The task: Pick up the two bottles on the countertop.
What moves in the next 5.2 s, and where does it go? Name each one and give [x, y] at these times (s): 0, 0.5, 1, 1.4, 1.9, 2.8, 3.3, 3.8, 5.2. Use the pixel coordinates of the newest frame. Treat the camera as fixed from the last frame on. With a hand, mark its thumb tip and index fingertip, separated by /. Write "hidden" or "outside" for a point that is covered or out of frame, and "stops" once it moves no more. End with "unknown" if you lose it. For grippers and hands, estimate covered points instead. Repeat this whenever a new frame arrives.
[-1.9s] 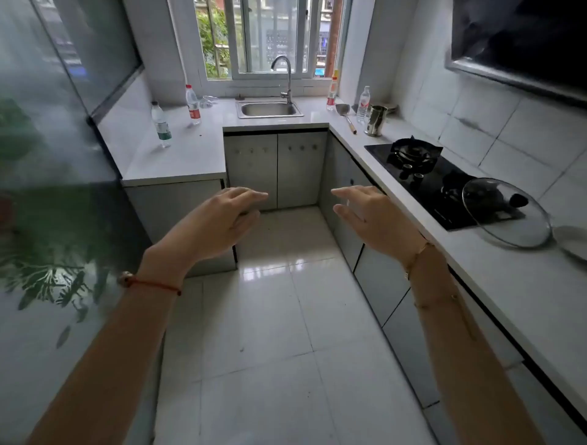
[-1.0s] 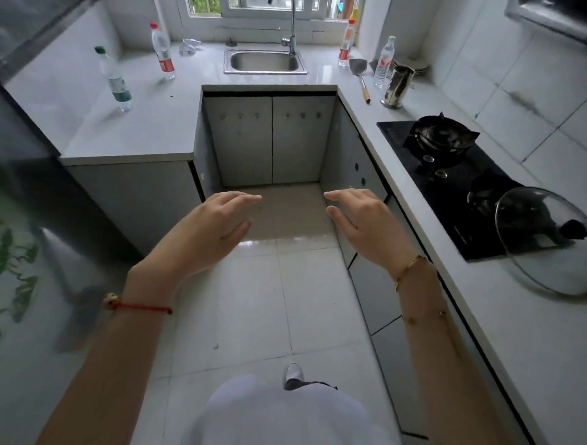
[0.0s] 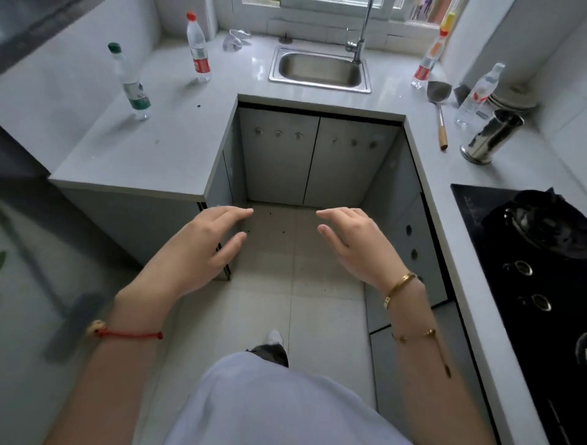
green-capped water bottle with green label: [131, 83] [131, 83] [131, 83] [131, 83] [131, 83] [131, 83] [131, 83] [134, 86] [183, 57]
left hand: [243, 234]/[253, 208] [240, 153]/[249, 138] [242, 108]/[246, 97] [248, 58]/[247, 48] [232, 52]/[227, 46] [181, 28]/[176, 20] [146, 23]/[139, 15] [122, 49]/[113, 44] [180, 23]/[176, 17]
right hand: [324, 227]/[321, 216] [297, 153]/[296, 148] [289, 106]/[286, 104] [281, 53]/[275, 52] [259, 46]/[252, 48] [204, 24]/[197, 26] [187, 21]/[181, 25] [174, 22]/[168, 27] [192, 17]/[187, 16]

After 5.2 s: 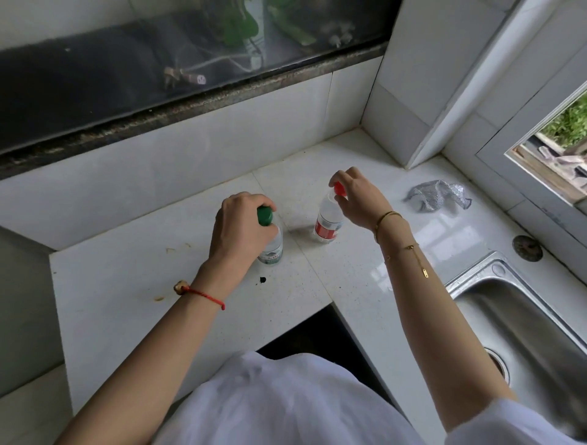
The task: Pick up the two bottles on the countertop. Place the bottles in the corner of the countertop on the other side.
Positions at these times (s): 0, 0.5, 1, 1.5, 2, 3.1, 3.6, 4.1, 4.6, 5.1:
green-capped water bottle with green label: [269, 238] [268, 254] [259, 287] [173, 379] outside outside hidden hidden hidden hidden
red-capped water bottle with red label: [330, 215] [331, 237] [327, 280] [245, 336] outside outside hidden hidden hidden hidden
left hand: [271, 225]/[275, 210] [269, 243]/[275, 227] [255, 286]/[264, 266] [147, 407]/[141, 380] outside unknown
right hand: [337, 192]/[333, 183] [337, 229]/[334, 217] [334, 279]/[327, 265] [231, 363]/[215, 352] outside unknown

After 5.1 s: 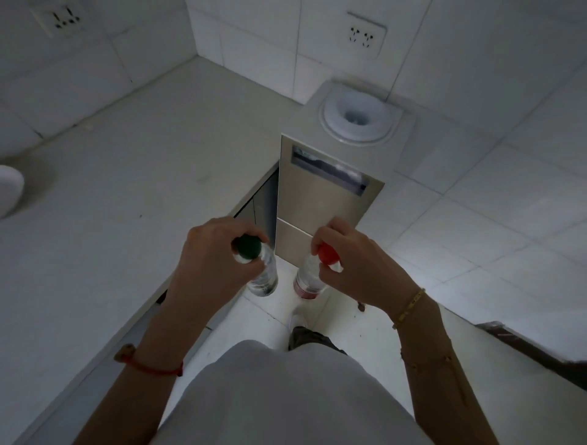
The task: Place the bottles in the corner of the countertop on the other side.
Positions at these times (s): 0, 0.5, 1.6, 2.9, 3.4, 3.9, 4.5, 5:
green-capped water bottle with green label: [259, 269] [269, 196] [208, 128] [177, 37] [182, 44] [179, 43] [178, 41] [177, 39]
red-capped water bottle with red label: [314, 273] [307, 207] [245, 142] [197, 54] [196, 52] [196, 53] [192, 47] [191, 41]
left hand: [262, 261]/[264, 241] [278, 171]/[280, 151] [206, 82]/[204, 65] outside [173, 6]/outside [171, 3]/outside [172, 7]/outside [174, 8]/outside
right hand: [316, 267]/[314, 250] [322, 172]/[315, 159] [239, 84]/[232, 73] outside [187, 0]/outside [188, 1]/outside outside outside

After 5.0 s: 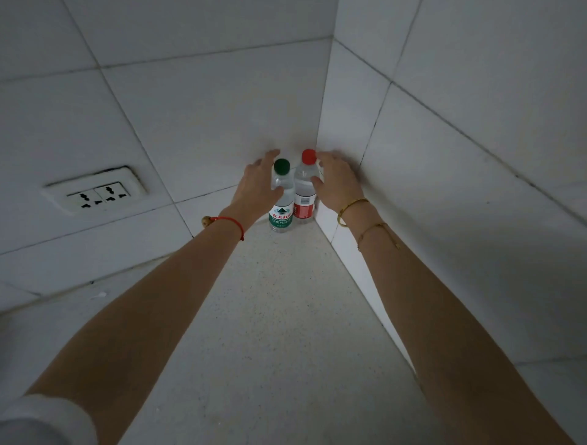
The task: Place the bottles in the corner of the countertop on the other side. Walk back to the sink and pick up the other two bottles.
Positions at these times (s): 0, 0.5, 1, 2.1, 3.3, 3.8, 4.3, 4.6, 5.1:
left hand: [281, 188]/[277, 152] [254, 220]/[257, 191] [154, 364]/[167, 317] unknown
right hand: [314, 177]/[317, 155] [303, 212]/[306, 197] [237, 325]/[240, 288] unknown

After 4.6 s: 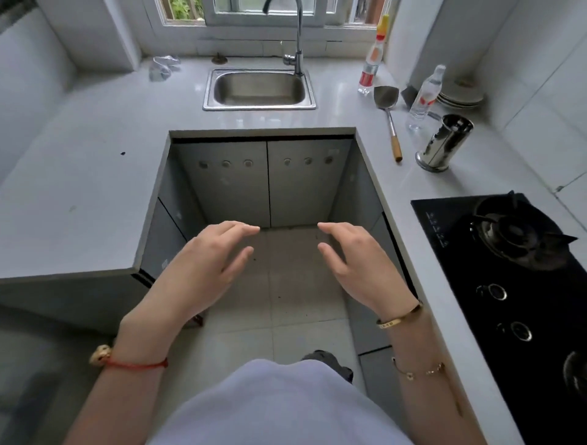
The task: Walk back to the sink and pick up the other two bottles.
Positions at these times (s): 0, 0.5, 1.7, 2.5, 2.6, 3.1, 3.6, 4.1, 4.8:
left hand: [250, 249]/[259, 229] [277, 163]/[285, 152] [364, 46]/[372, 43] [374, 38]/[383, 37] [376, 38]/[385, 37] [399, 22]/[405, 19] [389, 34]/[393, 31] [380, 38]/[389, 38] [390, 28]/[398, 21]
right hand: [322, 243]/[320, 224] [331, 173]/[331, 163] [394, 61]/[396, 60] [398, 51]/[401, 52] [400, 52]/[404, 52] [438, 45]/[443, 45] [438, 63]/[441, 67] [435, 67]/[439, 67] [439, 56]/[441, 56]

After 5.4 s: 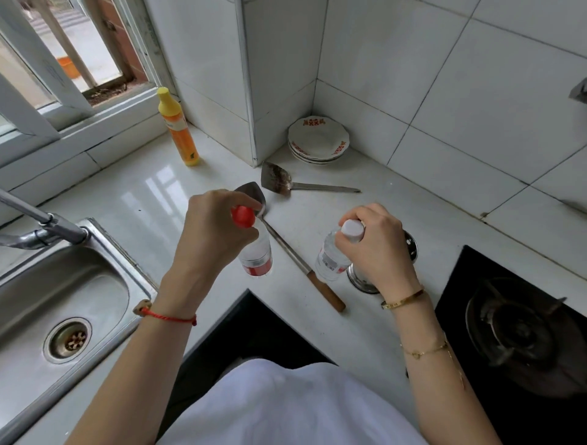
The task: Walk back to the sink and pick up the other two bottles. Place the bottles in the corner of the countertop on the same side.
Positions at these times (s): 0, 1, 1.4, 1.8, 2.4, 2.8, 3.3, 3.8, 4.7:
red-capped water bottle with red label: [253, 246] [275, 386] outside outside outside outside hidden hidden hidden
white-capped clear water bottle: [337, 253] outside outside outside hidden hidden hidden hidden hidden
left hand: [253, 231]/[262, 205] [281, 425]/[310, 401] outside outside unknown
right hand: [342, 233]/[344, 226] outside outside outside unknown

